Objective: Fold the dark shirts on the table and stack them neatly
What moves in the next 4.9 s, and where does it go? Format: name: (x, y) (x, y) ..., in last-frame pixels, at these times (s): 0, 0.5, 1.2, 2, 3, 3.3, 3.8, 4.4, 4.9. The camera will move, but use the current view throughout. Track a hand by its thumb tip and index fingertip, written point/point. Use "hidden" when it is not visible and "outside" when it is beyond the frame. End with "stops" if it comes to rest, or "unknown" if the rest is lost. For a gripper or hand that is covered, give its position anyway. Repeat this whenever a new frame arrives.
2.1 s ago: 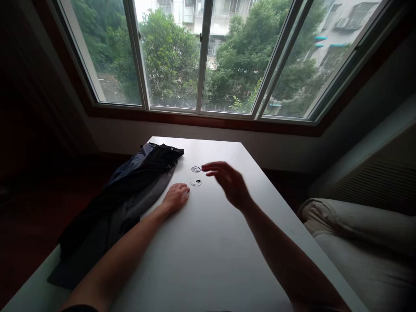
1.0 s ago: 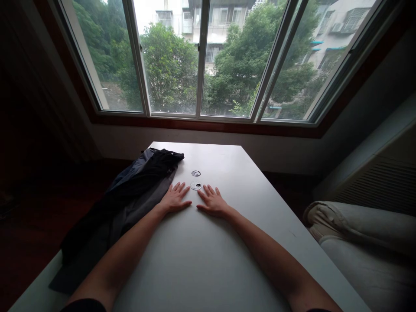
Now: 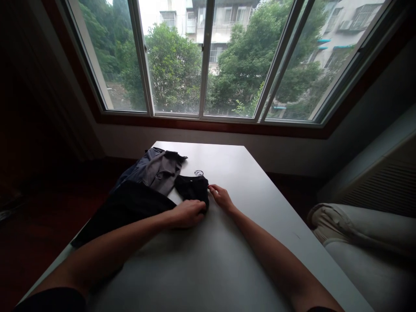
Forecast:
black polo shirt: (140, 204) (172, 222) (175, 207) (205, 191) hidden (250, 212) (231, 263) (223, 218) (224, 232)
left hand: (201, 216)/(202, 212) (193, 189)/(194, 188) (172, 156)/(174, 155) (200, 162)/(193, 129) (154, 2)/outside unknown
right hand: (210, 188)/(207, 189) (207, 199)/(206, 192) (219, 180)/(226, 191) (231, 155)/(231, 157) outside unknown

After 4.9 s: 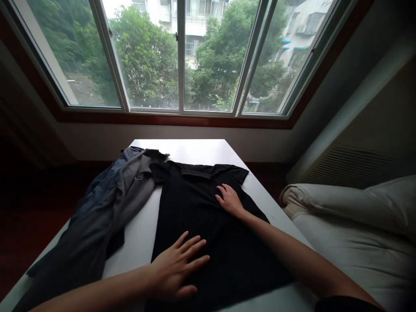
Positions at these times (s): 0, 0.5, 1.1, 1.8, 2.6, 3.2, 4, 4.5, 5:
black polo shirt: (208, 225) (209, 230) (201, 222) (197, 220) (198, 221) (198, 222) (197, 223) (195, 221) (193, 218)
left hand: (190, 294)/(211, 258) (188, 248)/(201, 229) (176, 197)/(180, 192) (166, 180)/(157, 172) (157, 178)/(155, 179) unknown
right hand: (217, 194)/(217, 187) (218, 193)/(217, 182) (207, 156)/(208, 150) (208, 172)/(212, 167) (191, 179)/(192, 171) (190, 183)/(190, 176) (189, 177)/(188, 173) (189, 173)/(188, 176) (171, 168)/(174, 167)

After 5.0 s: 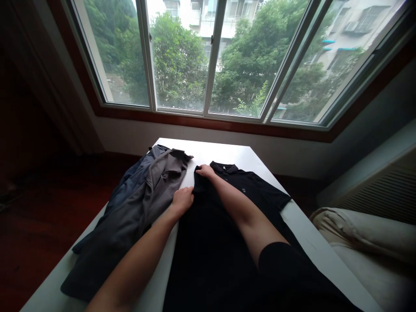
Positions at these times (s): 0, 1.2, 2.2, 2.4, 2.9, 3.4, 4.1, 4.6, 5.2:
left hand: (192, 195)/(192, 193) (191, 193)/(196, 191) (191, 192)/(191, 189) (191, 190)/(190, 190) (187, 193)/(190, 188) (189, 194)/(194, 189) (190, 190)/(187, 192) (198, 196)/(198, 190) (201, 202)/(198, 189)
right hand: (196, 172)/(199, 171) (192, 172)/(191, 169) (203, 174)/(201, 170) (205, 174)/(202, 173) (204, 181)/(202, 180) (203, 172)/(204, 170) (196, 167)/(194, 168) (194, 175)/(194, 173) (196, 173)/(197, 166)

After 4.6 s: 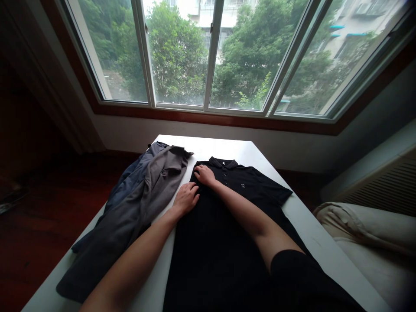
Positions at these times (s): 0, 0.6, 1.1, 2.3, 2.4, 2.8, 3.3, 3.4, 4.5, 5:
black polo shirt: (218, 227) (221, 226) (231, 235) (246, 230) (246, 244) (241, 237) (232, 236) (232, 235) (230, 226) (229, 223)
left hand: (198, 194)/(198, 188) (201, 201)/(199, 187) (226, 224)/(229, 212) (270, 266)/(277, 257) (260, 252)/(265, 244) (254, 249)/(262, 240) (234, 217)/(237, 209) (219, 197)/(221, 194) (214, 177)/(207, 169) (211, 174)/(204, 167)
right hand: (195, 173)/(194, 170) (197, 171)/(197, 163) (277, 180)/(284, 180) (257, 189)/(255, 181) (254, 192)/(250, 189) (248, 180)/(248, 174) (247, 177)/(250, 172) (247, 177)/(249, 172) (233, 173)/(239, 168) (243, 171)/(246, 167)

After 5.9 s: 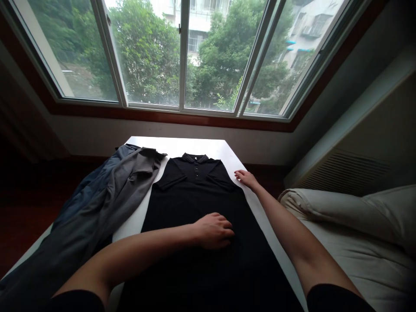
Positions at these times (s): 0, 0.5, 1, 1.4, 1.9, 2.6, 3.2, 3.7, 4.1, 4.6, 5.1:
black polo shirt: (196, 217) (203, 220) (203, 217) (194, 213) (186, 217) (173, 220) (171, 223) (173, 221) (174, 220) (172, 222) (171, 226)
left hand: (230, 243)/(233, 235) outside/(290, 296) (261, 282)/(259, 278) (234, 276)/(227, 271) (184, 285)/(202, 278) (110, 310)/(125, 291) (118, 296)/(129, 276) (117, 288)/(126, 281) (129, 299)/(138, 296) (130, 299)/(138, 290) outside/(127, 302)
right hand: (237, 173)/(234, 173) (253, 181)/(251, 182) (235, 172)/(234, 170) (217, 166)/(221, 159) (208, 155)/(206, 153) (162, 157)/(167, 155) (181, 167)/(184, 162) (196, 162)/(194, 161) (186, 175)/(186, 174) (197, 296)/(194, 297) (204, 303)/outside

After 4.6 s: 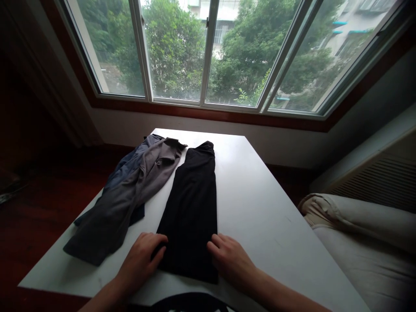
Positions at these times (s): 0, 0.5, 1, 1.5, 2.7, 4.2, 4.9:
black polo shirt: (194, 201) (193, 204) (194, 204) (194, 203) (194, 204) (198, 213) (196, 215)
left hand: (164, 247)/(169, 244) (155, 257)/(161, 249) (153, 259)/(160, 258) (144, 271)/(161, 258) (155, 253)/(165, 247) (162, 258)/(179, 257) (149, 271)/(175, 269)
right hand: (215, 260)/(212, 259) (221, 263)/(222, 272) (218, 277)/(222, 274) (220, 282)/(217, 274) (218, 260)/(205, 235) (222, 271)/(219, 274) (220, 293)/(202, 270)

